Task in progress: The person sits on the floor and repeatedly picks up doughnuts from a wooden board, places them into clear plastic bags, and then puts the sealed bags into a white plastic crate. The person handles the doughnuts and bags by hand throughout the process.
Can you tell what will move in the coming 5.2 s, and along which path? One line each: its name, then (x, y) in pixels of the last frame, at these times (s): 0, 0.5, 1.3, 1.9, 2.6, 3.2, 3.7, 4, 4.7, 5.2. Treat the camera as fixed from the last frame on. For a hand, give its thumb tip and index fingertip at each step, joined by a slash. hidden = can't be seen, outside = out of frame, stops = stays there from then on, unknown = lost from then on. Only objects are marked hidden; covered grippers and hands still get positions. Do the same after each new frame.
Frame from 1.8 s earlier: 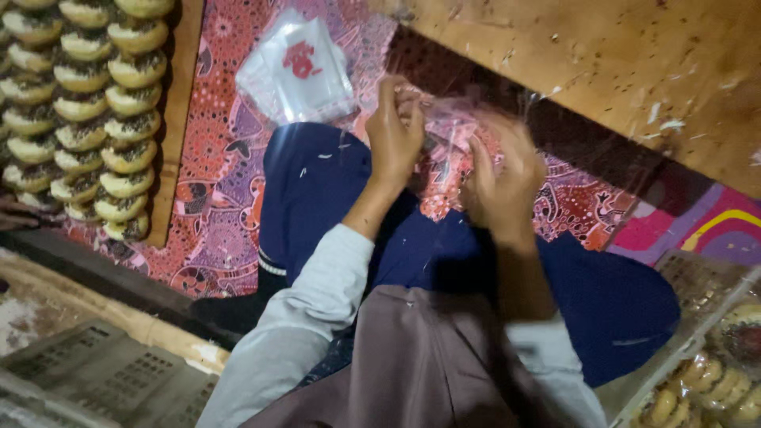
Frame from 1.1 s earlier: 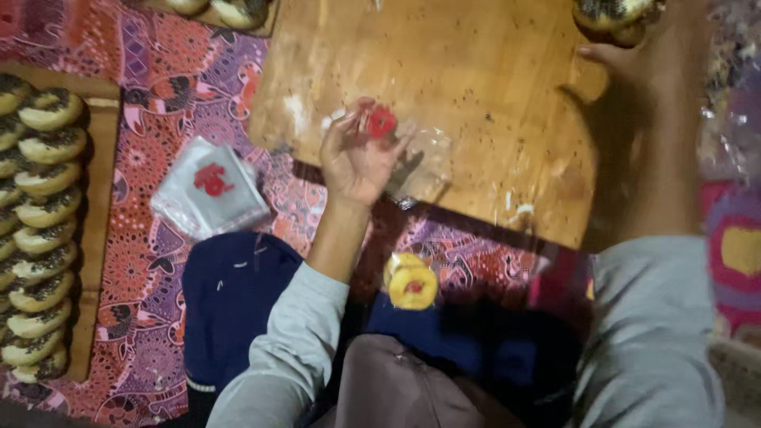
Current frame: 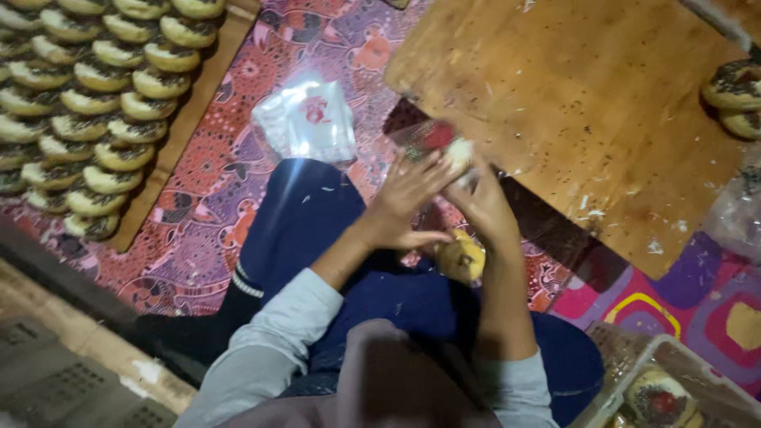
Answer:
sprinkled doughnut with white topping: (438, 146) (298, 255) (335, 249) (347, 217) (501, 218) stops
sprinkled doughnut with white topping: (737, 83) hidden hidden hidden hidden hidden (726, 39) (716, 56) (531, 134) (375, 195)
clear plastic bag with red logo: (435, 145) (303, 248) (338, 252) (347, 216) (501, 218) stops
clear plastic bag with red logo: hidden hidden hidden hidden (432, 180) (490, 175) (487, 98) (471, 98) (513, 130) (380, 186)
left hand: (442, 221)/(440, 170) (300, 211)/(311, 206) (289, 205)/(307, 198) (317, 236)/(315, 242) (422, 183)/(422, 173) (467, 175)/(474, 158) (460, 65)/(470, 59) (435, 59)/(460, 61) (502, 167)/(493, 135) (383, 221)/(386, 204)
right hand: (441, 171)/(460, 135) (306, 233)/(308, 225) (343, 222)/(335, 208) (363, 226)/(368, 226) (445, 176)/(465, 167) (480, 177)/(485, 150) (662, 81)/(728, 44) (666, 95)/(731, 52) (488, 156)/(549, 125) (397, 200)/(402, 167)

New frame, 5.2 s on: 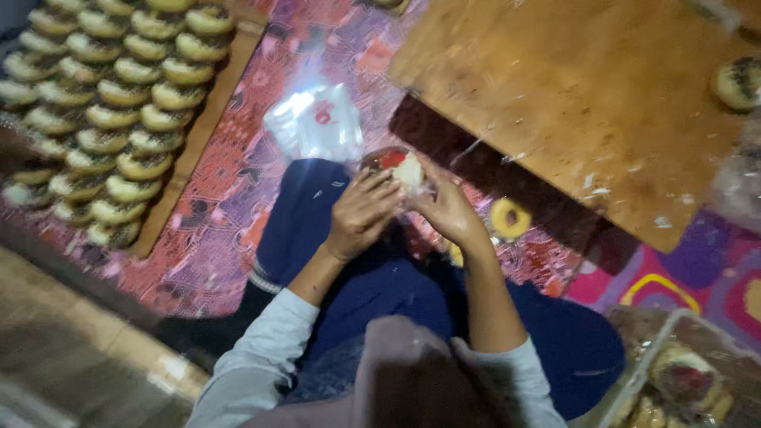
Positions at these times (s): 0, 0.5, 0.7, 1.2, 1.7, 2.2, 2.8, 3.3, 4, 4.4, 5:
sprinkled doughnut with white topping: (394, 174) (322, 234) (319, 231) (316, 236) (311, 228) (337, 235) (327, 252) (335, 244) (328, 203) (344, 235) (520, 213)
clear plastic bag with red logo: (394, 174) (323, 224) (319, 224) (315, 229) (312, 220) (337, 232) (336, 241) (336, 236) (329, 203) (345, 233) (517, 215)
left hand: (398, 207)/(401, 190) (300, 205)/(307, 202) (303, 205)/(312, 203) (301, 204)/(312, 200) (304, 211)/(311, 199) (315, 209)/(326, 210) (316, 216)/(324, 225) (323, 211)/(331, 220) (298, 200)/(303, 208) (325, 249)/(317, 260) (324, 131)/(287, 114)
right hand: (410, 189)/(414, 156) (399, 174)/(403, 153) (327, 208)/(331, 198) (320, 217)/(313, 207) (379, 199)/(382, 179) (371, 208)/(357, 202) (384, 197)/(383, 198) (363, 209)/(357, 190) (367, 199)/(370, 210) (375, 242)/(386, 244) (540, 210)/(552, 211)

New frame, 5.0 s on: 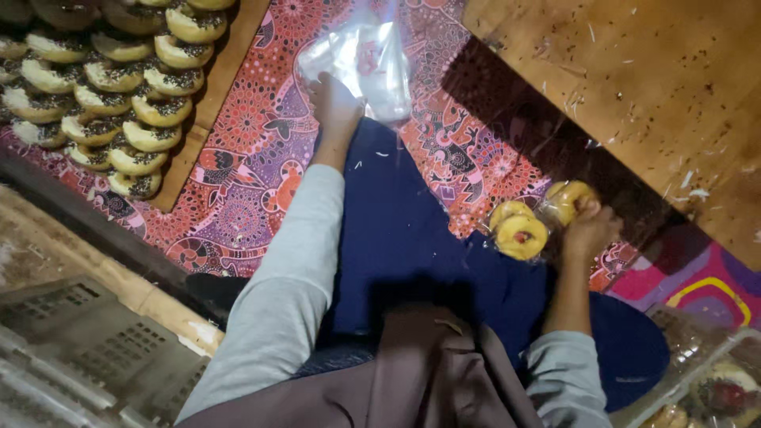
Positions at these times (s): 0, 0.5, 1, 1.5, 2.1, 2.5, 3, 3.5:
clear plastic bag with red logo: hidden hidden hidden hidden (493, 155) (562, 157) (664, 146) (639, 66)
small bunch of clear plastic bags: (363, 65) (426, 116) (455, 159) (452, 158) (492, 167) stops
left hand: (363, 95)/(323, 73) (410, 110)/(420, 97) (451, 120)/(456, 112) (449, 136)/(450, 134) (492, 128)/(499, 95) (543, 123)/(540, 113) (668, 113)/(671, 91) outside/(645, 15)
right hand: (599, 200)/(612, 202) (464, 145)/(479, 111) (453, 166)/(470, 171) (456, 162)/(465, 162) (503, 154)/(510, 146) (607, 165)/(609, 151) (636, 165)/(656, 141) outside

